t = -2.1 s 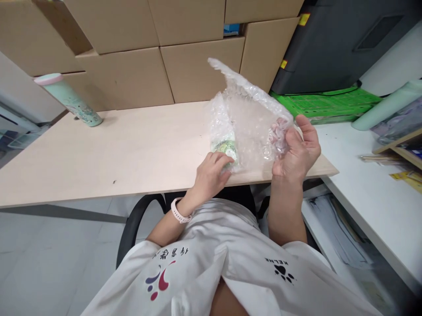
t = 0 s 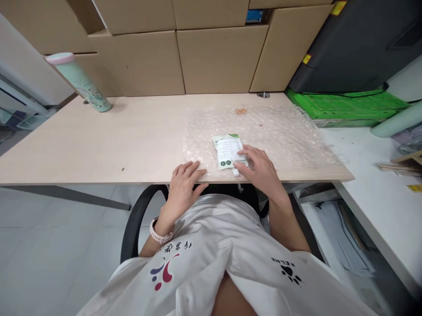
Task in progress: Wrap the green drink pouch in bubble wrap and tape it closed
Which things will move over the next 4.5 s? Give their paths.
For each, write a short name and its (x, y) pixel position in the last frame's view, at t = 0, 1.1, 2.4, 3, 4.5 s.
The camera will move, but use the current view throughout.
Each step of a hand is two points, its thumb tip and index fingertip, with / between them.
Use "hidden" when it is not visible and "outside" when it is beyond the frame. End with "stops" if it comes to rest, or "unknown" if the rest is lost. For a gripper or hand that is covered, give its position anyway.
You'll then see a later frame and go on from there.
clear bubble wrap sheet: (260, 140) (263, 147) (259, 146) (271, 146) (252, 140)
green and white drink pouch: (229, 151) (225, 133) (192, 160) (222, 158) (226, 155)
left hand: (206, 182)/(205, 171) (185, 170)/(175, 157) (180, 169)/(169, 155) (234, 177)/(250, 154) (232, 179)/(218, 151)
right hand: (234, 164)/(235, 156) (233, 141)/(225, 145) (199, 172)/(192, 168) (235, 193)/(226, 186) (220, 187)/(219, 164)

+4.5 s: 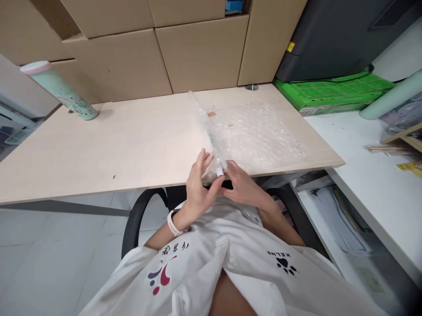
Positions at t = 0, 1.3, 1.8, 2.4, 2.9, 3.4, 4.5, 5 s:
clear bubble wrap sheet: (241, 136) (228, 136) (240, 130) (244, 135) (240, 133) (225, 145) (222, 145) (230, 155)
green and white drink pouch: (215, 154) (212, 150) (237, 146) (240, 150) (237, 150) (230, 161) (233, 187) (227, 152)
left hand: (223, 177)/(205, 150) (208, 167)/(202, 147) (243, 161)/(244, 142) (246, 177)/(255, 163) (243, 175)/(249, 163) (230, 155)/(221, 144) (215, 151)/(228, 129) (226, 160)/(223, 139)
right hand: (213, 186)/(210, 163) (215, 189)/(213, 161) (233, 182)/(230, 177) (273, 163)/(280, 169) (248, 165)/(247, 165) (247, 173)/(241, 172) (243, 197)/(235, 179) (236, 160)/(237, 145)

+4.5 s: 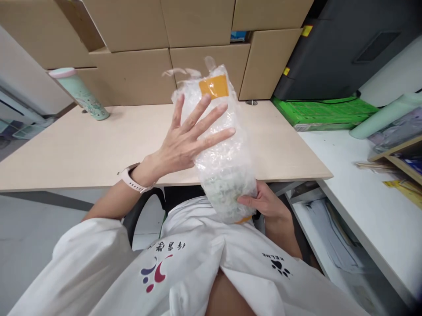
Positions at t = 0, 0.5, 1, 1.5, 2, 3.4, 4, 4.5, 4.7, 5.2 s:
clear bubble wrap sheet: (221, 149) (228, 158) (219, 146) (213, 146) (212, 145) (246, 120) (260, 130) (244, 140) stops
green and white drink pouch: (229, 189) (225, 157) (217, 146) (214, 148) (213, 145) hidden (218, 150) (218, 150) (219, 149) (214, 145)
left hand: (214, 154)/(227, 135) (223, 162)/(222, 144) (214, 148)/(208, 126) (225, 168)/(214, 144) (213, 167)/(210, 143) unknown
right hand: (237, 197)/(231, 181) (232, 162)/(234, 151) (221, 143)/(226, 128) (217, 150)/(212, 137) (217, 149)/(221, 134) (312, 104)/(305, 109) (339, 117)/(343, 114) (214, 164)/(217, 150) (218, 162)/(223, 143) (217, 147)/(214, 142)

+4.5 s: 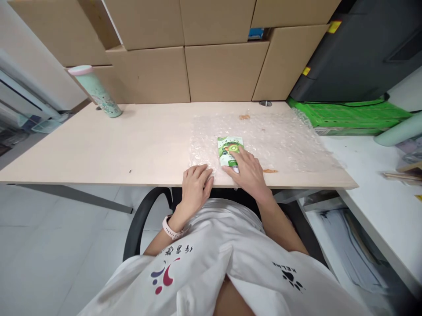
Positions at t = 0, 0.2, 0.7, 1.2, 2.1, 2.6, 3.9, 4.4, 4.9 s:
clear bubble wrap sheet: (264, 142) (264, 142) (264, 142) (264, 142) (265, 144) (272, 140) (249, 137) (244, 132) (235, 131)
green and white drink pouch: (230, 151) (232, 151) (228, 146) (205, 156) (206, 155) (237, 151) (231, 154) (235, 149) (232, 148)
left hand: (212, 176)/(213, 171) (212, 176)/(214, 171) (211, 177)/(214, 172) (194, 173)/(190, 162) (192, 163)/(194, 155) (238, 176)/(245, 160) (238, 177)/(234, 158) (245, 174)/(254, 159) (245, 170)/(252, 155)
right hand: (226, 165)/(229, 151) (230, 164)/(236, 144) (230, 148)/(227, 143) (207, 160)/(207, 150) (214, 167)/(208, 159) (243, 170)/(241, 179) (232, 175)/(232, 164) (247, 163)/(250, 166) (260, 149)/(257, 156)

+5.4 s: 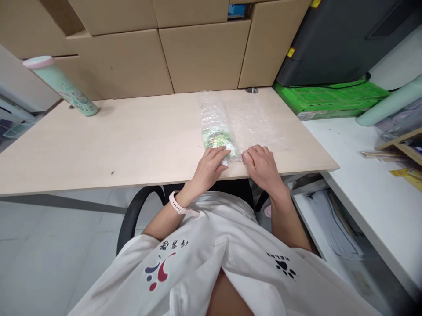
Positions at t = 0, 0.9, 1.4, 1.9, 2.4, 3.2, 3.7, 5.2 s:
clear bubble wrap sheet: (236, 128) (239, 128) (236, 131) (232, 129) (235, 132) (245, 132) (267, 107) (224, 163)
green and white drink pouch: (220, 144) (224, 138) (239, 143) (236, 142) (236, 146) (232, 166) (244, 176) (224, 156)
left hand: (226, 164)/(232, 152) (222, 155)/(217, 144) (234, 167)/(253, 161) (238, 163)/(251, 158) (226, 154)/(216, 139) (224, 163)/(231, 158) (240, 173)/(236, 167) (208, 146)/(216, 147)
right hand: (245, 154)/(243, 159) (232, 167)/(230, 162) (248, 173)/(245, 178) (257, 159)/(253, 155) (247, 161)/(247, 162) (285, 155)/(276, 149) (250, 161)/(237, 161) (233, 169)/(251, 132)

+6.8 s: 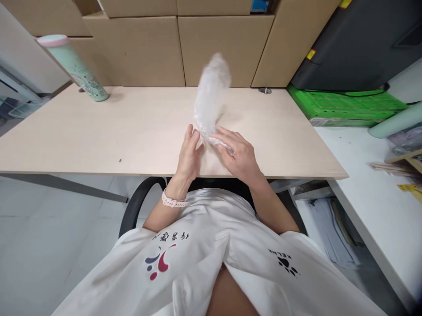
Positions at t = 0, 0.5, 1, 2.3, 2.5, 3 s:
clear bubble wrap sheet: (210, 104) (235, 120) (248, 125) (256, 136) (253, 138) (253, 138)
left hand: (194, 132)/(193, 120) (236, 171)/(235, 153) (239, 164)/(243, 139) (188, 138)/(186, 142) (164, 143)/(149, 136) (238, 171)/(237, 141)
right hand: (216, 145)/(208, 137) (290, 125)/(278, 122) (296, 135)/(287, 135) (254, 148)/(251, 138) (220, 154)/(218, 140) (237, 152)/(231, 144)

